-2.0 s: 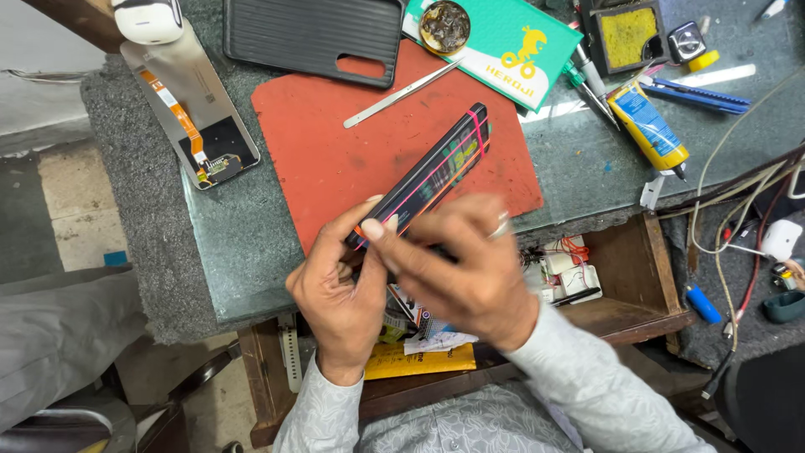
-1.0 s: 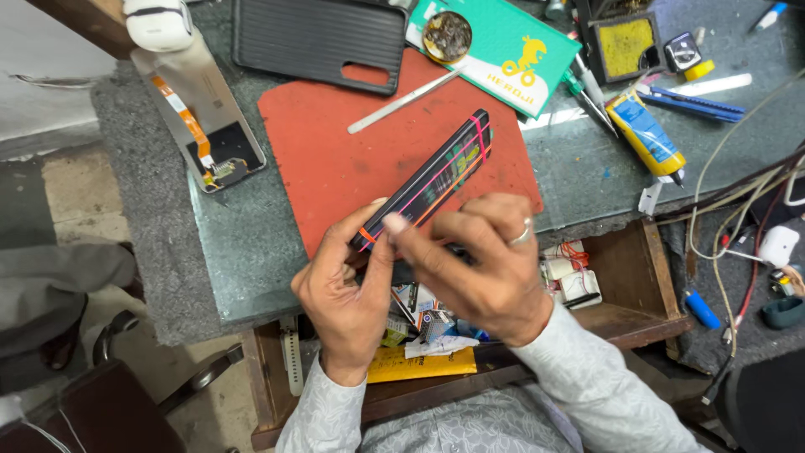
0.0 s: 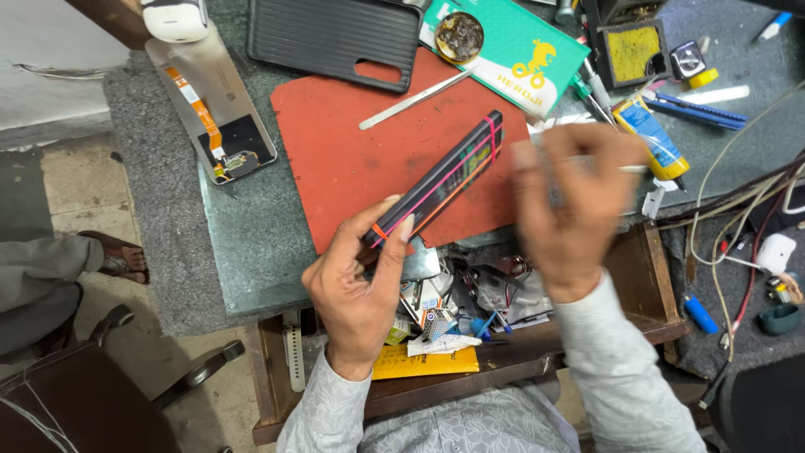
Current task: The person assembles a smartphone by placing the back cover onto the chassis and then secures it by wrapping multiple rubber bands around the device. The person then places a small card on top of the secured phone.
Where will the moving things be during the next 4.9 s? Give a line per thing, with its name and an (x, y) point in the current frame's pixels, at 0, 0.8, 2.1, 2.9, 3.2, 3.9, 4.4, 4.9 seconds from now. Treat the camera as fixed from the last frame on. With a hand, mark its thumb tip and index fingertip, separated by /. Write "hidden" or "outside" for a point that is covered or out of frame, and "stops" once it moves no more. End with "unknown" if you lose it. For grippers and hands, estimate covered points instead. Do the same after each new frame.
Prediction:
smartphone wrapped in rubber bands: (435, 180) (444, 194) (478, 256) (421, 181) (437, 175) (428, 183) stops
left hand: (403, 224)/(391, 200) (441, 263)/(395, 201) (464, 290)/(465, 255) (410, 193)/(396, 151) (441, 208)/(407, 144) (132, 231)/(153, 153) (140, 206)/(159, 135) (348, 116)/(316, 108)
right hand: (519, 160)/(525, 130) (480, 255)/(480, 219) (450, 291)/(434, 265) (545, 307)/(548, 297) (619, 284)/(622, 267) (571, 215)/(557, 200) (595, 242)/(585, 237) (582, 240)/(577, 237)

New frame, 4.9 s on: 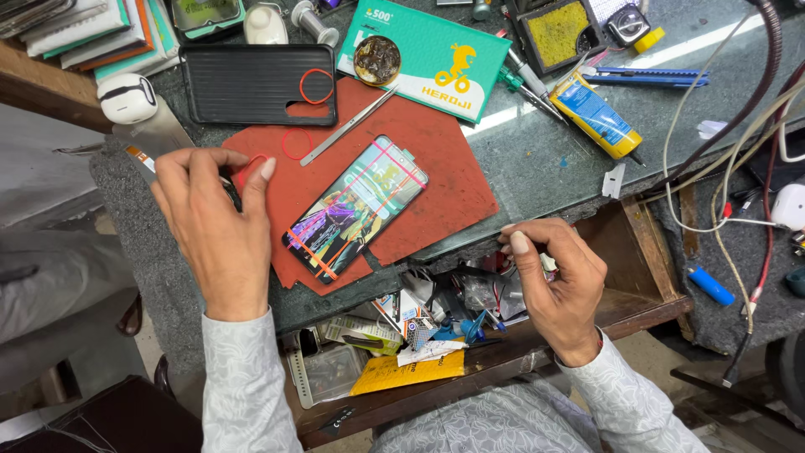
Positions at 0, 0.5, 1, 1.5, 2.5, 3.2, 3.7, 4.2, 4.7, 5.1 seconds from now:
smartphone wrapped in rubber bands: (356, 209) (356, 209) (356, 209) (356, 209) (367, 202) (392, 242) (398, 252) (297, 237) (375, 263) (363, 253)
pink rubber band: (255, 169) (251, 170) (331, 235) (421, 309) (487, 253) (400, 244) (406, 268) (456, 214) (448, 206) (355, 278)
left hand: (270, 164)/(239, 164) (242, 168)/(228, 175) (260, 176)/(254, 177) (365, 309)/(375, 291) (372, 231)/(329, 193) (370, 271)/(372, 238) (351, 277)/(353, 246) (285, 259)/(270, 224) (326, 285)/(335, 261) (358, 267)/(359, 241)
right hand: (516, 234)/(512, 232) (507, 244)/(500, 243) (470, 263)/(463, 257) (447, 324)/(449, 320) (445, 316)/(481, 193) (411, 264)/(387, 212) (450, 260)/(462, 220) (746, 175)/(633, 220) (581, 160)/(417, 124) outside/(324, 267)

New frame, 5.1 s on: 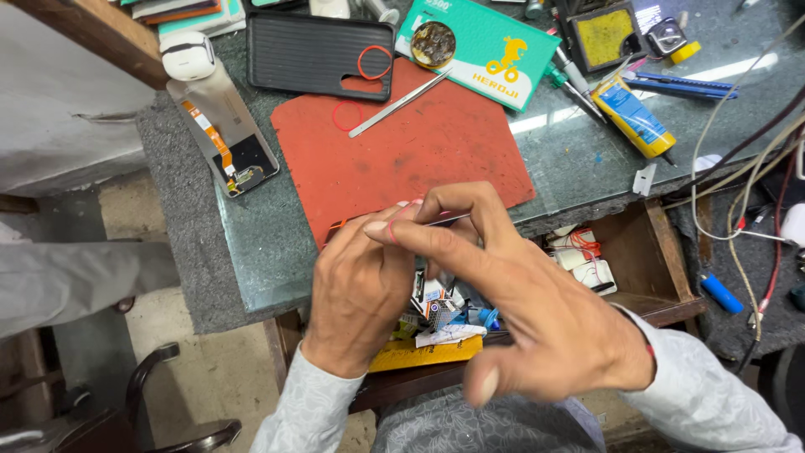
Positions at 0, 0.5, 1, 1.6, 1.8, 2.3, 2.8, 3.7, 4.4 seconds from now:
smartphone wrapped in rubber bands: (409, 224) (407, 173) (397, 181) (482, 231) (481, 216) (434, 204) (395, 236) (423, 250) (425, 233)
pink rubber band: (443, 221) (439, 228) (537, 227) (578, 174) (531, 194) (434, 235) (530, 256) (454, 237) (450, 225)
left hand: (406, 235)/(412, 208) (384, 196)/(379, 173) (384, 194)/(375, 175) (420, 241)/(437, 216) (459, 241)/(469, 208) (406, 214)/(399, 197) (386, 245)/(383, 231) (418, 273)/(428, 241) (444, 252)/(432, 220)
right hand: (478, 391)/(393, 219) (543, 349)/(473, 270) outside/(658, 277) outside/(535, 119) (674, 355)/(502, 197) (496, 386)/(489, 323) (679, 332)/(632, 223) (676, 245)/(492, 258) (531, 242)/(444, 211)

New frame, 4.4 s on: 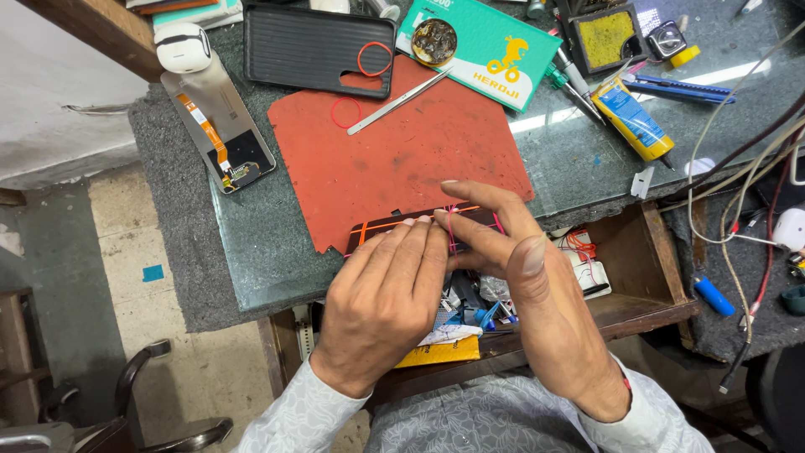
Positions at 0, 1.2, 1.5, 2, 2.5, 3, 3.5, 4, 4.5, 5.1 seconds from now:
smartphone wrapped in rubber bands: (425, 234) (411, 223) (393, 255) (402, 258) (400, 259) (399, 263) (395, 261) (364, 241) (399, 298) (398, 315)
pink rubber band: (450, 226) (411, 218) (396, 232) (402, 237) (401, 239) (400, 246) (396, 244) (363, 239) (377, 321) (378, 345)
orange rubber band: (374, 58) (374, 58) (374, 58) (374, 58) (374, 58) (374, 58) (374, 58) (374, 58) (374, 58) (351, 67)
left hand: (443, 254)/(431, 221) (392, 241)/(355, 211) (359, 244)/(340, 219) (369, 247)/(347, 228) (364, 248)/(344, 232) (364, 252)/(342, 235) (362, 252)/(343, 235) (363, 260)/(312, 223) (383, 332)/(373, 287) (378, 356)/(371, 313)
right hand: (539, 246)/(443, 212) (560, 234)/(558, 217) (467, 247)/(465, 221) (449, 250)/(458, 229) (453, 251)/(462, 228) (456, 255)/(453, 245) (458, 247)/(453, 243) (431, 266)/(448, 202) (385, 150)/(384, 142) (353, 52)/(357, 44)

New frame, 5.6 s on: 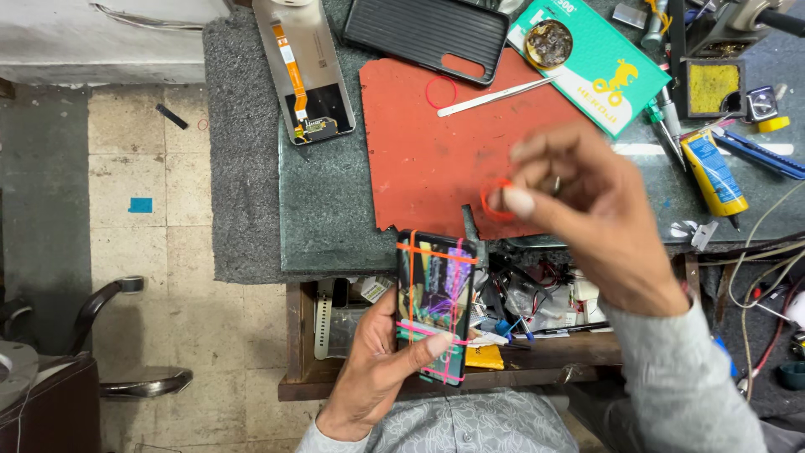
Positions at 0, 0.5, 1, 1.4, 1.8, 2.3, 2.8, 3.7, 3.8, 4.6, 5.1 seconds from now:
smartphone wrapped in rubber bands: (434, 306) (436, 300) (466, 335) (474, 337) (447, 333) (451, 302) (500, 345) (438, 296) (384, 292) (455, 308) (414, 287)
pink rubber band: (431, 332) (437, 327) (474, 366) (482, 368) (443, 368) hidden hidden hidden hidden hidden hidden
orange rubber band: (501, 201) (553, 340) (520, 312) (519, 318) (563, 320) (581, 313) (486, 303) (453, 327) (538, 303) (472, 322) (533, 297)
left hand: (444, 337)/(442, 290) (443, 304)/(447, 284) (463, 329)/(474, 297) (469, 331)/(484, 294) (437, 340)/(454, 303) (448, 315)/(440, 289) (433, 348)/(465, 321) (420, 310)/(426, 282) (394, 304)/(396, 284) (446, 301)/(434, 287) (408, 299)/(412, 281)
right hand: (517, 201)/(524, 163) (650, 313)/(575, 255) (544, 314)/(551, 275) (520, 334)/(526, 305) (633, 304)/(636, 309) (560, 362)/(577, 254) (524, 342)/(510, 301) outside/(537, 380) (735, 353)/(655, 325) (567, 431)/(539, 374) (642, 411)/(641, 298)

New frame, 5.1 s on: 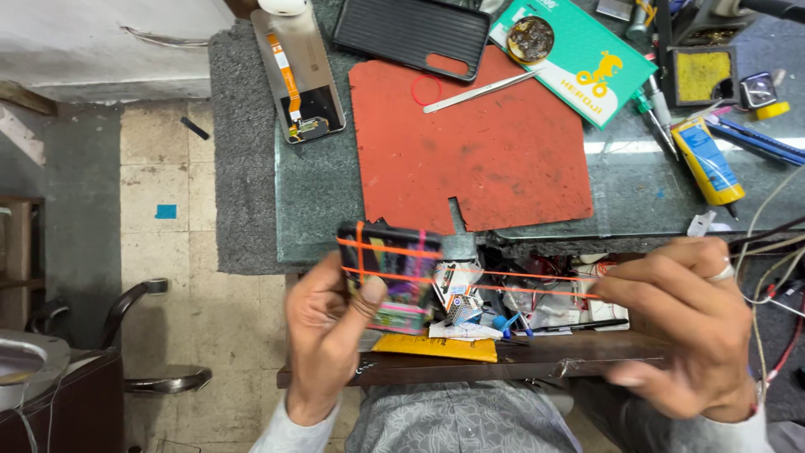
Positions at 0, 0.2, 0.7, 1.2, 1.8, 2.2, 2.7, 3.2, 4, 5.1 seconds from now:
smartphone wrapped in rubber bands: (387, 274) (413, 307) (432, 308) (449, 309) (448, 310) (467, 298) (478, 309) (477, 335) (495, 319) (488, 313)
pink rubber band: hidden hidden hidden (448, 341) (451, 340) (459, 346) (470, 353) (482, 361) hidden hidden
orange rubber band: (503, 282) (546, 304) (458, 298) (450, 283) (449, 286) (466, 303) (475, 315) (483, 334) hidden hidden
left hand: (381, 285)/(387, 269) (404, 309)/(406, 292) (431, 316)/(445, 271) (439, 302)/(402, 267) (437, 300)/(397, 276) (461, 311)/(430, 273) (479, 328)/(460, 286) (475, 316)/(468, 286) (486, 324)/(475, 300) (477, 319)/(462, 294)
right hand: (599, 381)/(605, 277) (792, 300)/(604, 246) (461, 397)/(457, 332) (503, 304)/(516, 277) (500, 300)/(506, 291) (522, 297)/(525, 256) (518, 299)/(519, 278) (512, 313)/(508, 286) (527, 320)/(519, 295) (499, 317)/(506, 283)

